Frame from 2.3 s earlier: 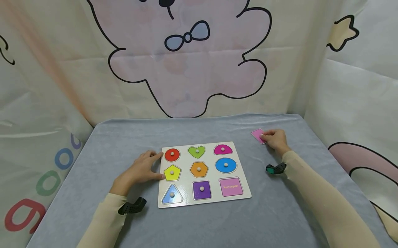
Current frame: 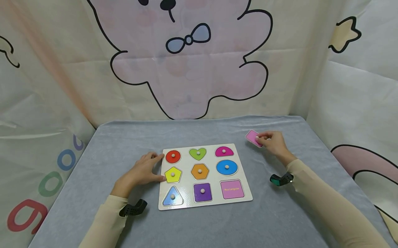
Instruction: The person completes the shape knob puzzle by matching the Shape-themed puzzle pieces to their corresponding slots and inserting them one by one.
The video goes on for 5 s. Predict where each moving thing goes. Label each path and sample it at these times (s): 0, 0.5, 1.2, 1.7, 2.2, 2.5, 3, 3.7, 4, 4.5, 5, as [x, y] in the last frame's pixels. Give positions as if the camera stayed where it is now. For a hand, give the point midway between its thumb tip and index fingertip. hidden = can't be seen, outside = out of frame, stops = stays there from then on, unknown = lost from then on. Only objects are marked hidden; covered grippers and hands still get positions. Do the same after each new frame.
pink rectangle puzzle piece: [255, 138] [252, 140] [252, 145] [247, 148] [243, 153] [243, 156] [239, 161] [234, 175] [233, 180] [233, 186] [232, 188]
right hand: [260, 138] [257, 140] [256, 145] [251, 149] [246, 153] [246, 156] [242, 163] [238, 176] [236, 182] [235, 187] [235, 189]

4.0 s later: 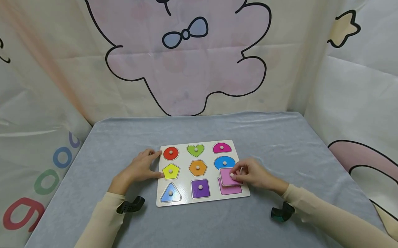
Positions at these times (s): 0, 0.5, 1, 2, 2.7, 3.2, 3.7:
pink rectangle puzzle piece: [231, 176] [231, 183] stops
right hand: [234, 179] [233, 184] stops

